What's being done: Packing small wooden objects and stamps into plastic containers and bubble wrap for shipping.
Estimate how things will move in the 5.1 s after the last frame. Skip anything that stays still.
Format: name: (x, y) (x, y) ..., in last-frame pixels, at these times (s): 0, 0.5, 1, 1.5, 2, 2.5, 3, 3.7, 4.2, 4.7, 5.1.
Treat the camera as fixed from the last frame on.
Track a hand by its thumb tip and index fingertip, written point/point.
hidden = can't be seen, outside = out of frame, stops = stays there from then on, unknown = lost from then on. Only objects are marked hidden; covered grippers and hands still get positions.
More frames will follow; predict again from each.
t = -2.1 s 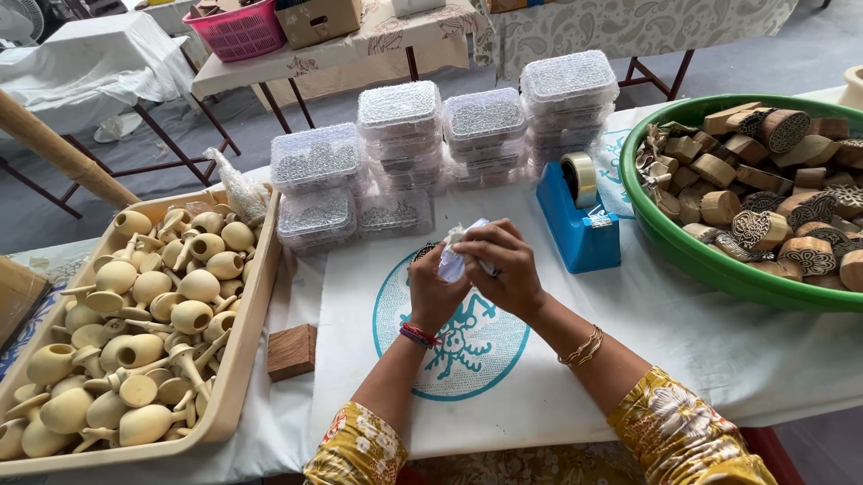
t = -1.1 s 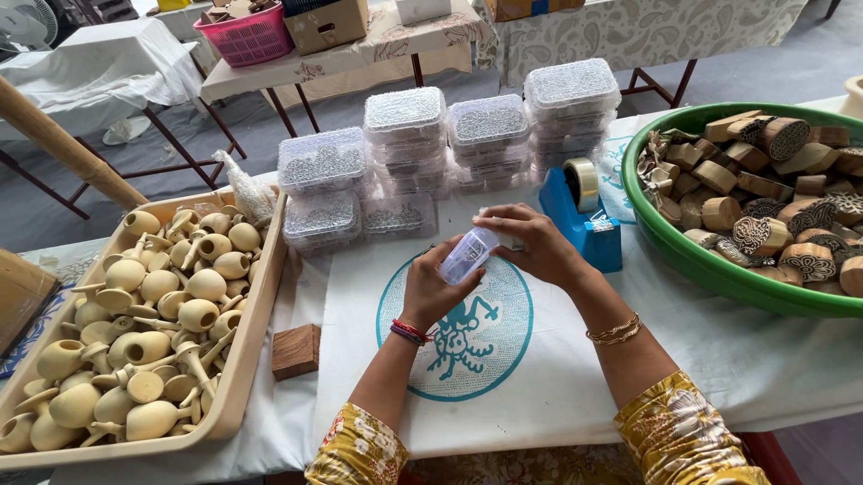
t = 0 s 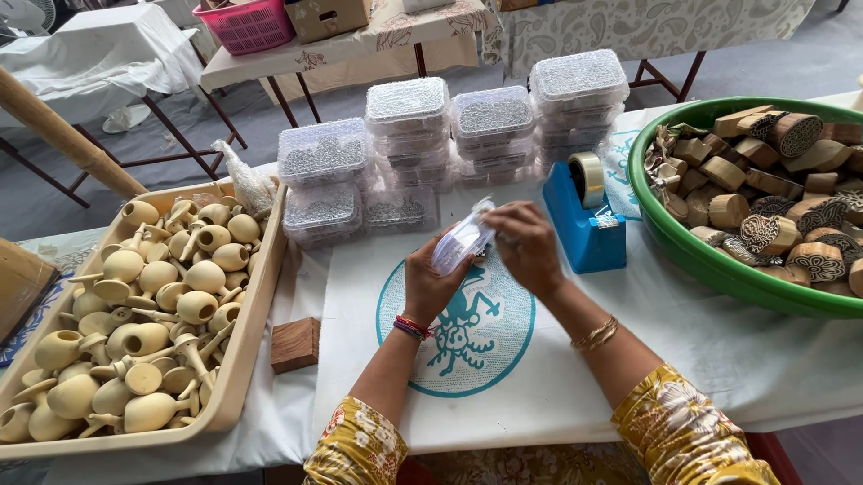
clear hinged plastic container: (461, 242) (468, 243) (469, 238) (470, 238) (469, 246) (470, 239) (470, 240) (463, 246) (464, 246) (468, 233) (470, 225)
small white wiping cloth: (484, 213) (492, 212) (462, 235) (465, 234) (491, 214) (462, 235) (477, 223) (485, 216) (484, 210) (504, 241) (517, 203)
left hand: (475, 258)/(459, 224) (481, 260)/(464, 225) (478, 259)/(462, 230) (479, 259)/(462, 227) (482, 261)/(467, 228) (483, 261)/(465, 231) (483, 261)/(466, 227) (480, 259)/(463, 226) (481, 259)/(463, 225) (475, 256)/(458, 223) (475, 251)/(439, 209)
right hand: (496, 232)/(483, 219) (504, 223)/(493, 212) (477, 250)/(464, 244) (477, 252)/(463, 244) (504, 227)/(494, 217) (472, 257)/(461, 245) (484, 246)/(478, 236) (490, 237)/(481, 224) (497, 231)/(486, 217) (509, 214)/(489, 208) (510, 217)/(504, 191)

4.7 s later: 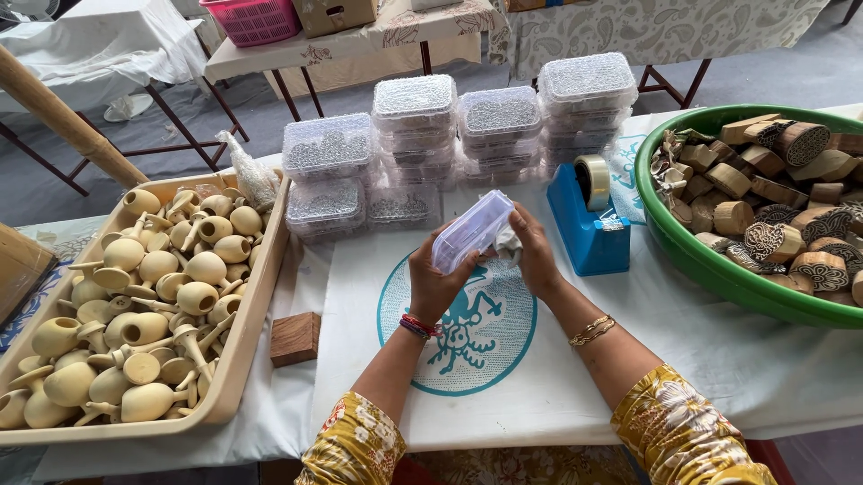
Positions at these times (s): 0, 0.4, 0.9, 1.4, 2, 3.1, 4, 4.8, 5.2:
small white wiping cloth: (507, 241) (521, 203) (479, 217) (492, 211) (495, 216) (498, 215) (488, 237) (497, 215) (496, 218)
left hand: (478, 255)/(462, 222) (478, 250)/(444, 207) (483, 256)/(467, 227) stops
right hand: (513, 215)/(493, 208) (514, 218)/(509, 191) (489, 241)/(472, 216) (500, 225)/(493, 214) (494, 230)/(495, 221) (495, 225)/(499, 220) (485, 239)/(491, 234) (495, 228)/(501, 225) (494, 228)/(500, 225)

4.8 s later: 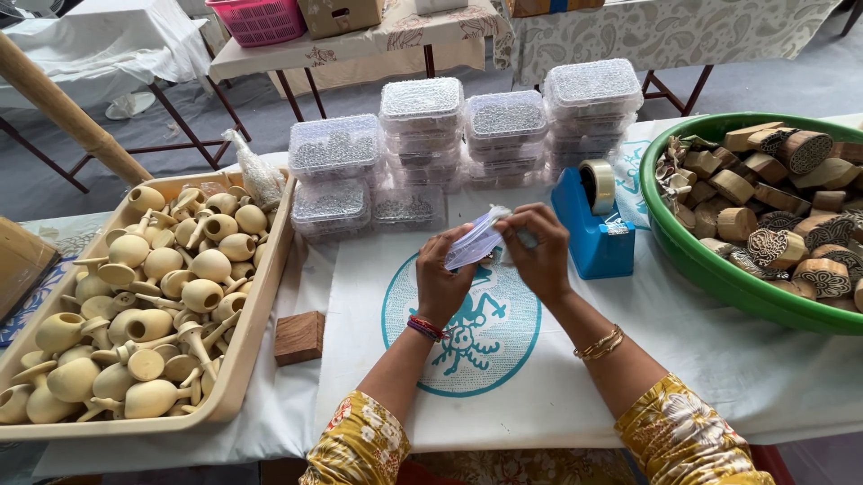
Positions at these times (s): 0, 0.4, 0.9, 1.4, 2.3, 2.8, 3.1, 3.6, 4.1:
small white wiping cloth: (499, 216) (498, 219) (478, 234) (479, 237) hidden hidden hidden (521, 240) (486, 251)
left hand: (479, 255)/(469, 226) (477, 255)/(469, 227) (479, 256)/(468, 227) (478, 254)/(469, 226) (485, 261)/(450, 215) (485, 257)/(472, 229) (492, 263)/(476, 233) (484, 259)/(470, 230) (479, 256)/(464, 227)
right hand: (496, 228)/(502, 226) (495, 228)/(501, 226) (479, 247)/(481, 239) (476, 249)/(484, 243) (503, 255)/(498, 217) (472, 267)/(469, 246) (501, 230)/(505, 223) (495, 231)/(500, 228) (474, 260)/(473, 243)

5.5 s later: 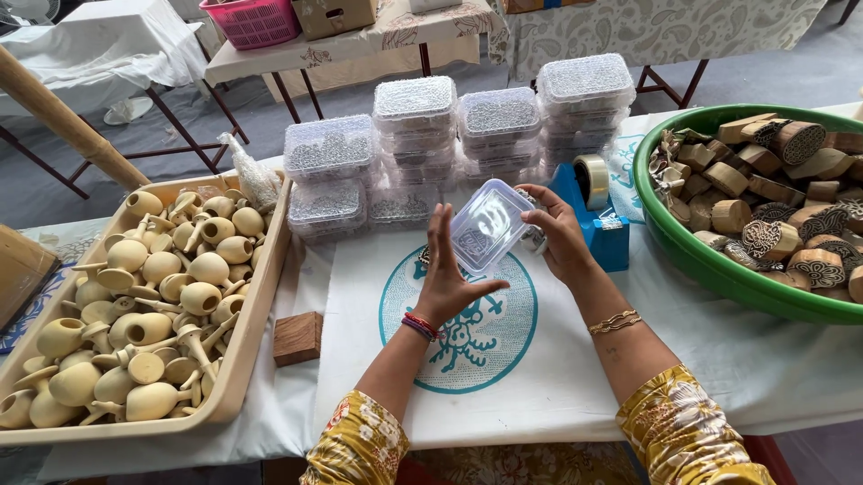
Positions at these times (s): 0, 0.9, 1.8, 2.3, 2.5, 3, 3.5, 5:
clear hinged plastic container: (488, 226) (489, 246) (488, 245) (487, 243) (484, 243) (490, 246) (481, 252) (485, 255)
small white wiping cloth: (534, 236) (504, 223) (490, 234) (511, 246) (501, 227) (510, 238) (492, 230) hidden
left hand: (506, 290)/(449, 208) (506, 296)/(473, 213) (500, 294)/(470, 214) stops
right hand: (522, 216)/(516, 190) (507, 223)/(504, 215) (489, 234)/(493, 231) (514, 252)/(514, 244) (494, 232)/(498, 225) (511, 251)/(505, 246) (486, 234)/(486, 231) (472, 252)/(472, 247)

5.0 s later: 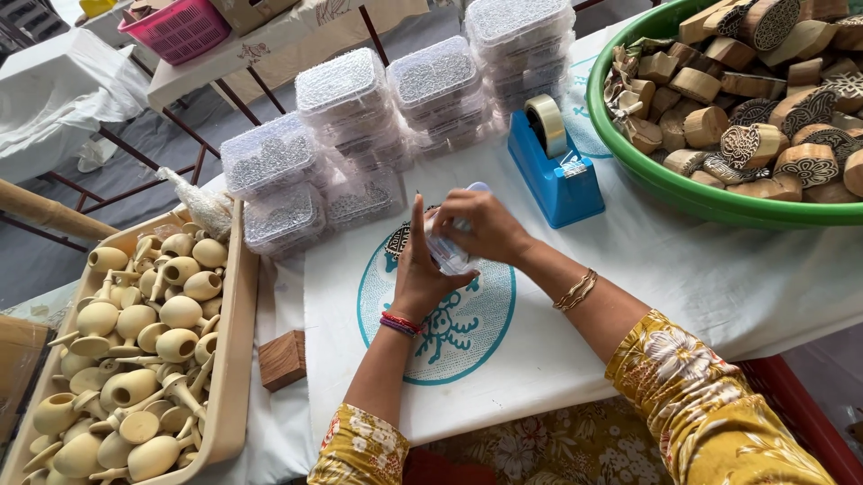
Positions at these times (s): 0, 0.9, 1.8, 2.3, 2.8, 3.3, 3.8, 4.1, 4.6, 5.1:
clear hinged plastic container: (452, 237) (414, 209) (429, 209) (427, 219) (401, 195) (410, 201) (415, 197) (419, 203) (393, 203) (424, 204)
small white wiping cloth: hidden (421, 233) (484, 195) (480, 204) (485, 167) (411, 242) (418, 228) (423, 230) (430, 233) (427, 223)
left hand: (479, 275)/(418, 200) (442, 239)/(388, 199) (415, 231)/(400, 200) (389, 215)/(391, 200) (362, 208)/(374, 195) (372, 216)/(389, 203) (384, 219)/(401, 205) (381, 220)/(401, 208) (359, 219)/(376, 206) (387, 222)/(408, 209)
right hand: (437, 237)/(437, 232) (433, 236)/(432, 230) (457, 214)/(454, 167) (462, 210)/(456, 173) (497, 195)/(492, 174) (429, 262)/(420, 241) (429, 242)/(425, 222) (418, 269)/(408, 262) (446, 239)/(446, 232) (427, 251)/(416, 236)

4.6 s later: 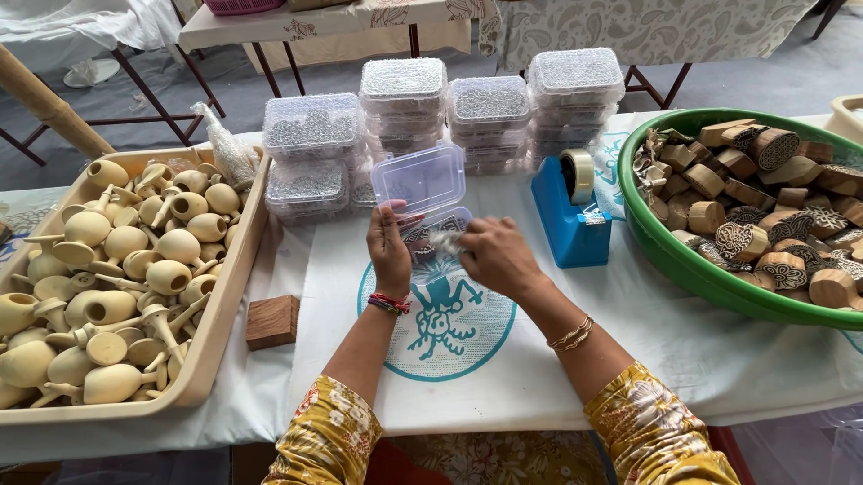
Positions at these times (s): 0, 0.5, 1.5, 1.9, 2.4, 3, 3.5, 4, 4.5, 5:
clear hinged plastic container: (422, 205) (452, 214) (480, 220) (477, 219) (467, 233) (464, 231) (482, 219) (466, 233) stops
small white wiping cloth: (446, 242) (449, 232) (455, 208) (461, 197) (501, 182) (497, 182) (462, 195) (496, 183) (482, 184) (504, 186)
left hand: (386, 210)/(404, 203) (414, 220)/(434, 214) (438, 226)/(460, 220) (439, 228)/(457, 213) (437, 228)/(451, 207) (434, 226)/(445, 203) (442, 230)/(454, 210) (435, 226)/(448, 206) stops
right hand: (461, 253)/(461, 246) (441, 259)/(434, 242) (456, 233)/(448, 216) (455, 231)/(452, 197) (488, 204)/(497, 181) (486, 209)/(488, 181) (456, 234)/(456, 197) (482, 215)/(490, 183) (478, 216)/(478, 184) (489, 207)/(506, 192)

